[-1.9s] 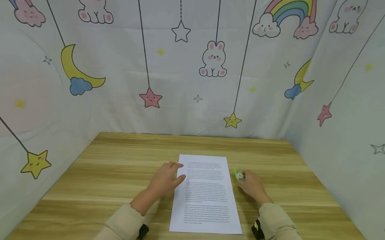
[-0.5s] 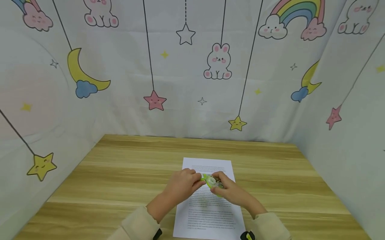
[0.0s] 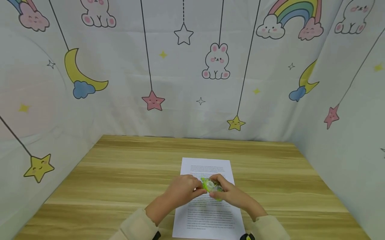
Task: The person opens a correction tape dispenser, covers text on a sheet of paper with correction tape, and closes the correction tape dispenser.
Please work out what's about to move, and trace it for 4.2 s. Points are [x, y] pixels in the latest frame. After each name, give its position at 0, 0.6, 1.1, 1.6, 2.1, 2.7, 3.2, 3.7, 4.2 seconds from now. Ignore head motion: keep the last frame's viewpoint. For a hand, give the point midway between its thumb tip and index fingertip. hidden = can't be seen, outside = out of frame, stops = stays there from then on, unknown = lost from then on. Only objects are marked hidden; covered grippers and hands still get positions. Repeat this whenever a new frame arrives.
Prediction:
green and clear correction tape dispenser: [211, 186] [221, 180] [214, 169] [204, 164] stops
right hand: [205, 185] [214, 178] [209, 168] [201, 162] stops

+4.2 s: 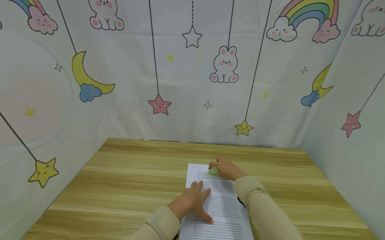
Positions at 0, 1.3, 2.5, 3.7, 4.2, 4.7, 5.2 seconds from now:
green and clear correction tape dispenser: [214, 171] [224, 173] [232, 165] [212, 172] [205, 172] [202, 172] [202, 172]
right hand: [210, 169] [221, 170] [226, 164] [207, 170] [201, 170] stops

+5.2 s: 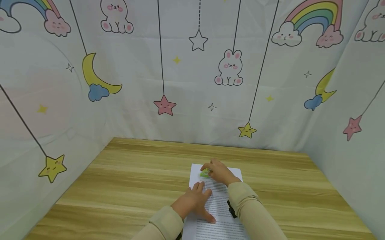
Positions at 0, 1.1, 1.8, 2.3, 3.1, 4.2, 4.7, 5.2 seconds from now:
green and clear correction tape dispenser: [206, 173] [205, 173] [205, 173] [205, 173] [208, 173] [216, 174] [221, 175] [223, 175]
left hand: [209, 204] [199, 206] unknown
right hand: [201, 171] [202, 171] [201, 171] [202, 171] [205, 171] [212, 172] [217, 173] [219, 173]

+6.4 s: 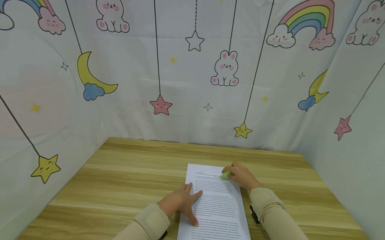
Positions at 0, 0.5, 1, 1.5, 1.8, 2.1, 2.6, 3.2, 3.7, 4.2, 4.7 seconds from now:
green and clear correction tape dispenser: [227, 175] [226, 175] [226, 175] [229, 176] [232, 176] [236, 176] [237, 176] [238, 170] [223, 173] [212, 175] [210, 175]
right hand: [221, 174] [221, 174] [221, 174] [224, 174] [227, 174] [230, 174] [232, 175] [233, 168] [217, 172] [208, 173] [206, 173]

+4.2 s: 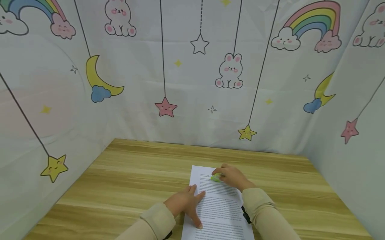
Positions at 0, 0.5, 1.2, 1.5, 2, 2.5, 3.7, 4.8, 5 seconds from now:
green and clear correction tape dispenser: [217, 177] [214, 177] [214, 178] [214, 178] [216, 178] [218, 178] [229, 179] [235, 176] [231, 180]
right hand: [212, 175] [210, 175] [209, 176] [209, 176] [211, 176] [214, 176] [224, 177] [230, 174] [226, 178]

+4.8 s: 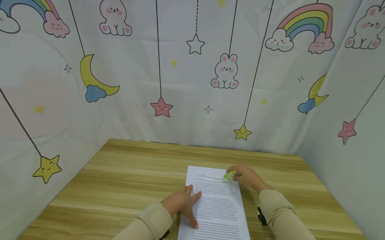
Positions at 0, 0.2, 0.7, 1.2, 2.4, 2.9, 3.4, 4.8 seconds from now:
green and clear correction tape dispenser: [230, 175] [226, 180] [222, 180] [221, 180] [229, 181] [231, 182] [235, 181] [202, 180]
right hand: [225, 174] [222, 178] [217, 178] [217, 178] [225, 179] [227, 179] [229, 177] [197, 178]

